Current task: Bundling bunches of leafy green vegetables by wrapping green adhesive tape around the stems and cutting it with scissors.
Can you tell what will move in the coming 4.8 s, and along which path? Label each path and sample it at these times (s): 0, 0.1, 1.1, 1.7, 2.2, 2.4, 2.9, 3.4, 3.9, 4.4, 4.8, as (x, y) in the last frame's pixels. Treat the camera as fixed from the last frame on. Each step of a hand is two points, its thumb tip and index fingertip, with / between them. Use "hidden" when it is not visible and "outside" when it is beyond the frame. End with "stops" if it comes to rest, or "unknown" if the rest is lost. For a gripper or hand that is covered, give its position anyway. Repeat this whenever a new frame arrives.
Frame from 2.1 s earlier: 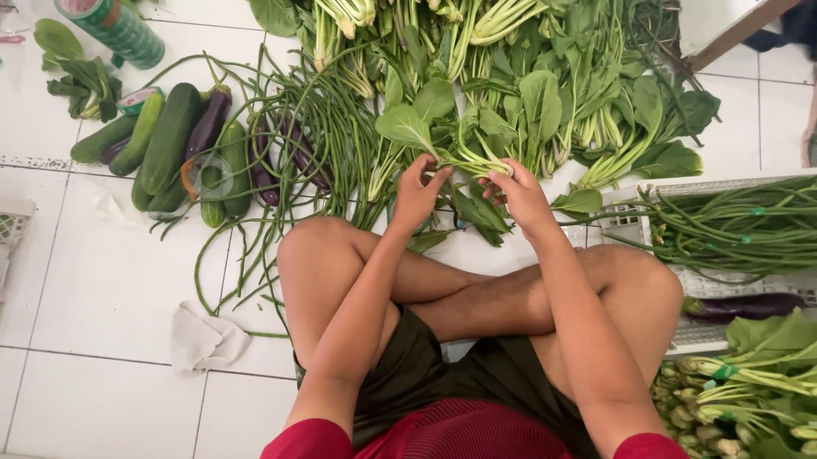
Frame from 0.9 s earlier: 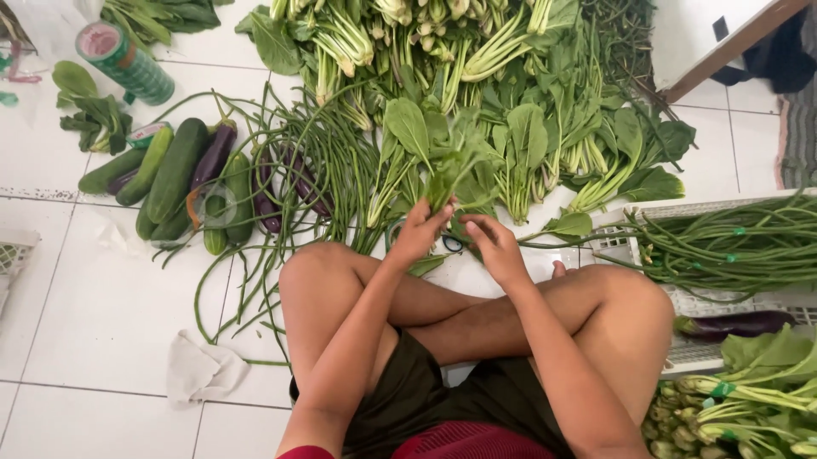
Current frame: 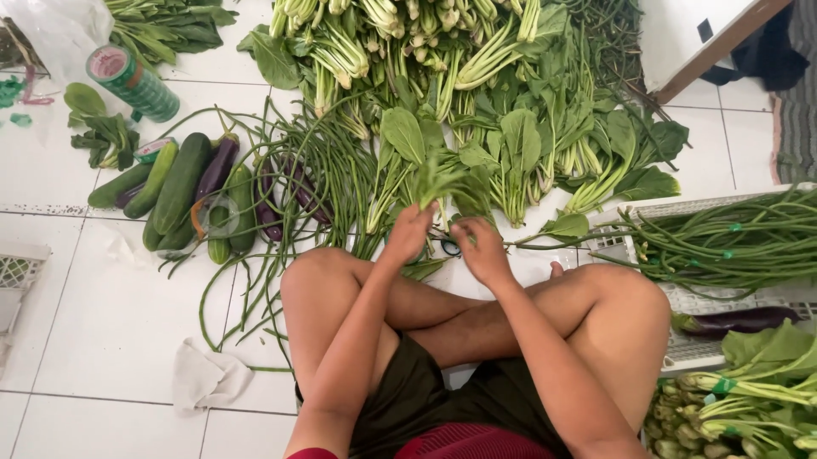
small bunch of leafy greens: (437, 182) (430, 177) (381, 181) (413, 182) (446, 189) (450, 180) stops
roll of green adhesive tape: (412, 247) (412, 247) (408, 250) (477, 230) (491, 231) (485, 230) (460, 228) (469, 220) (473, 221) (472, 222) (483, 213)
left hand: (433, 205)/(434, 227) (420, 199)/(419, 227) (394, 192)/(390, 186) (424, 200)/(417, 181) (431, 225)/(422, 211) (428, 224)/(415, 223) (449, 211)/(460, 196) (468, 214)/(461, 199) (464, 210)/(461, 204) (469, 217)/(464, 222) (473, 217)/(468, 208)
right hand: (452, 227)/(452, 227) (440, 244)/(440, 239) (432, 266)/(428, 249) (497, 222)/(498, 213) (509, 219)/(507, 199) (500, 223)/(501, 202) (473, 235)/(480, 206) (473, 234)/(484, 209) (487, 225)/(484, 214) (495, 218)/(486, 218) (501, 212)/(504, 194)

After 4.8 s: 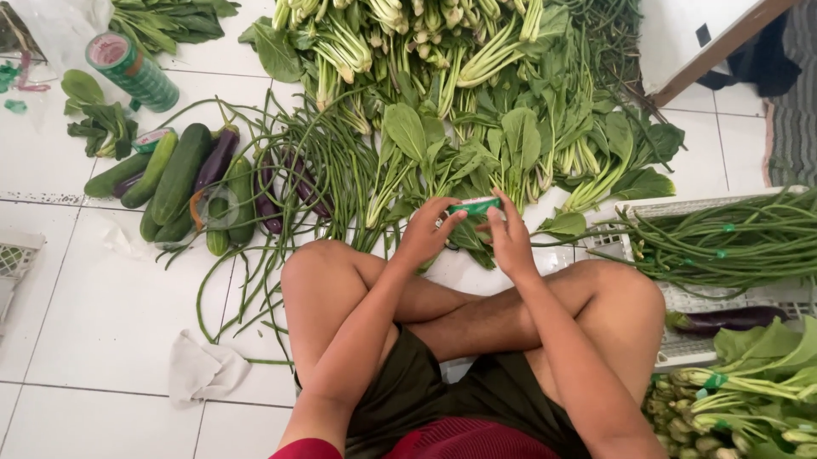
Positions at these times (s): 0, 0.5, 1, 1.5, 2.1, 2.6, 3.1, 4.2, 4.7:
roll of green adhesive tape: (475, 207) (483, 206) (481, 206) (484, 211) (485, 213) (474, 211) (467, 204) (459, 207) (455, 204)
left hand: (465, 213)/(460, 204) (465, 215)/(467, 204) (467, 220)/(465, 206) (473, 223)/(472, 209) (476, 227)/(471, 216) (475, 225)/(468, 211) (472, 227)/(465, 215) (465, 221)/(462, 219) (465, 224)/(461, 223)
right hand: (492, 208)/(495, 192) (510, 203)/(501, 192) (508, 205)/(497, 199) (477, 219)/(493, 201) (515, 199)/(476, 227) (481, 213)/(491, 188) (472, 217)/(476, 212) (465, 223)/(475, 210) (464, 223)/(469, 225)

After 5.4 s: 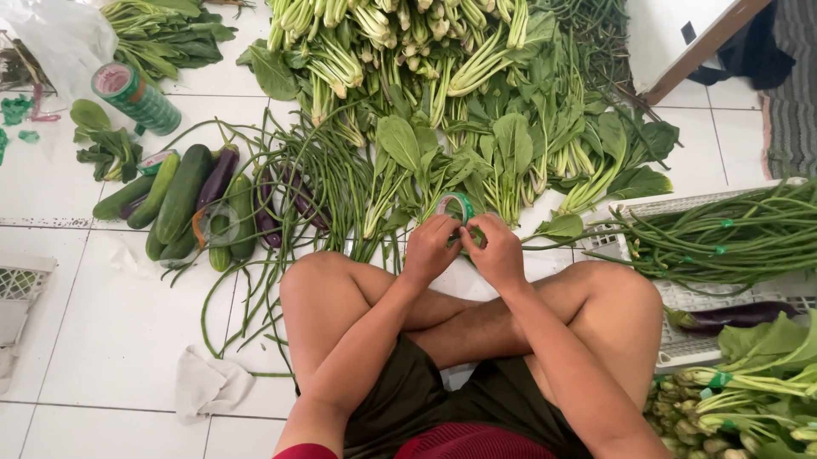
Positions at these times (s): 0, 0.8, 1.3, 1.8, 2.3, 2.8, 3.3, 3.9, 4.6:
roll of green adhesive tape: (454, 212) (456, 216) (457, 218) (457, 218) (457, 218) (458, 225) stops

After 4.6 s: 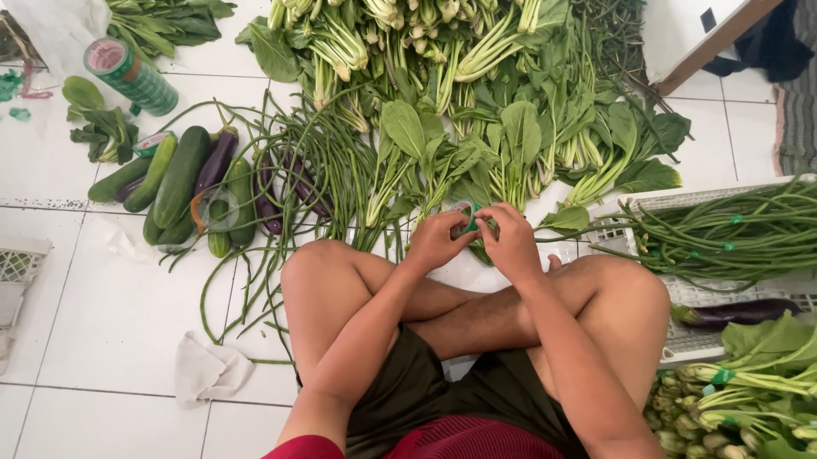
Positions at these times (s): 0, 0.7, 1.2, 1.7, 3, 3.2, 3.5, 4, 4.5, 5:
small bunch of leafy greens: (444, 170) (444, 170) (435, 176) (389, 157) (458, 197) (458, 197) (459, 196) (460, 195) (425, 164) (414, 162)
roll of green adhesive tape: (465, 218) (465, 225) (476, 226) (475, 225) (466, 251) (469, 253) (471, 251) (475, 252) (446, 207) (444, 206)
left hand: (473, 235)/(466, 230) (473, 229)/(465, 223) (436, 219)/(414, 211) (389, 170)/(395, 170) (474, 241)/(467, 217) (463, 234)/(463, 226) (462, 231)/(462, 228) (462, 229)/(468, 223) (414, 183)/(426, 186) (408, 182)/(421, 184)
right hand: (480, 219)/(477, 216) (478, 219)/(476, 216) (489, 220)/(486, 218) (493, 218)/(488, 214) (466, 229)/(462, 227) (461, 224)/(460, 222) (465, 222)/(465, 221) (467, 225)/(490, 197) (449, 224)/(457, 209) (449, 219)/(457, 211)

